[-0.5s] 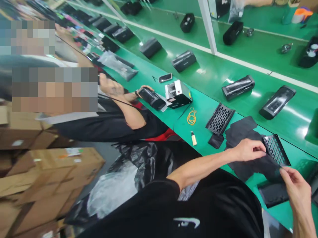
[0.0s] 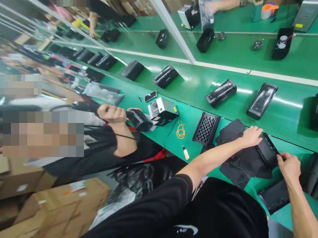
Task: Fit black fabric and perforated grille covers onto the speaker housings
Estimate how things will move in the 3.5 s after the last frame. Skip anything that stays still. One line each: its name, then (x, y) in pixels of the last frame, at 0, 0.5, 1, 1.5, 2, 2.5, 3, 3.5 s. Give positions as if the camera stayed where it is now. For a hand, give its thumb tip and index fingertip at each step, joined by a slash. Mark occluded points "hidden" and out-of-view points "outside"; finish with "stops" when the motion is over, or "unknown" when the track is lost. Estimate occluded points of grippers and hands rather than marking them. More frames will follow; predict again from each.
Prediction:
black fabric piece: (266, 153) (266, 164) (263, 178) (262, 180) (263, 180) (264, 180) (267, 181) (268, 187)
black perforated grille cover: (269, 149) (268, 162) (264, 177) (264, 180) (265, 180) (266, 180) (268, 180) (269, 187)
left hand: (261, 140)/(262, 133) (255, 148)/(252, 143) (243, 164)/(242, 155) (241, 164)/(244, 156) (243, 166)/(245, 157) (243, 168)/(245, 158) (243, 168)/(247, 157) (241, 172)/(246, 159)
right hand: (278, 155)/(279, 155) (283, 167)/(285, 160) (285, 181)/(288, 170) (285, 185)/(287, 174) (286, 185)/(288, 174) (290, 187)/(295, 183) (290, 188)/(295, 185) (292, 193)/(297, 179)

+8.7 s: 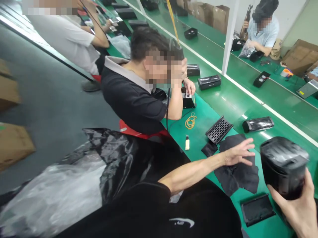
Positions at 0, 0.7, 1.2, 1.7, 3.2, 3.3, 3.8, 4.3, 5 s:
black perforated grille cover: hidden hidden hidden (246, 200) (258, 182) (279, 165) (298, 152) (298, 152) hidden
black speaker housing: hidden (269, 179) (260, 182) (253, 189) (257, 179) (278, 162) (295, 152) stops
fabric-lined black grille cover: (257, 210) (257, 210) (257, 210) (257, 210) (257, 210) (257, 210) (257, 210) (260, 208) (258, 186)
left hand: (255, 165)/(260, 144) (245, 166)/(251, 146) (242, 169)/(246, 152) (240, 177)/(242, 159) (249, 157)/(245, 145) (252, 152)/(248, 141) (239, 167)/(235, 166) (249, 183)/(245, 181) (247, 170)/(249, 167)

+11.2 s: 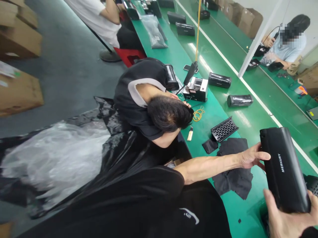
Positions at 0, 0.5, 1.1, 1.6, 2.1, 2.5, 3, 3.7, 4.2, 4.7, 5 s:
black speaker housing: (284, 169) (278, 181) (286, 190) (263, 193) (248, 194) (245, 191) (250, 189) (290, 160) stops
fabric-lined black grille cover: hidden hidden hidden hidden hidden (246, 191) (250, 190) (290, 159) stops
black perforated grille cover: hidden hidden hidden hidden hidden hidden hidden hidden hidden (286, 201) (256, 185)
left hand: (271, 161)/(274, 150) (262, 163)/(280, 144) (257, 172)/(260, 158) (247, 180)/(255, 160) (238, 176)/(243, 163) (244, 171)/(242, 161) (245, 170)/(248, 159) (243, 170)/(241, 166) (242, 176)/(239, 173) (229, 170)/(228, 169) (223, 173)/(222, 172)
right hand: (268, 185)/(314, 189) (272, 204)/(300, 199) (262, 194)/(287, 189) (262, 213)/(281, 199) (253, 207)/(259, 201) (251, 209)/(252, 201) (247, 209)/(253, 204) (288, 171)/(285, 175) (285, 227)/(279, 229) (266, 205)/(264, 206) (248, 191)/(246, 192)

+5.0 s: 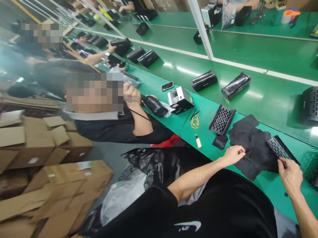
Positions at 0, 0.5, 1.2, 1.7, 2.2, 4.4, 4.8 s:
black perforated grille cover: (282, 151) (282, 153) (282, 153) (282, 153) (282, 153) (270, 166) (267, 161)
black fabric piece: hidden (246, 165) (249, 164) (288, 176) (279, 191) (268, 165) (266, 162)
left hand: (245, 155)/(245, 154) (237, 159)/(237, 158) (246, 158)/(242, 155) (243, 148)/(237, 148) (260, 171)/(264, 155) (256, 152)/(260, 143) (257, 151)/(256, 144)
right hand: (278, 159)/(278, 161) (255, 169)/(256, 170) (257, 168)/(262, 168) (298, 189)/(295, 191) (282, 197)/(278, 196) (284, 169)/(282, 166) (282, 162)/(285, 164)

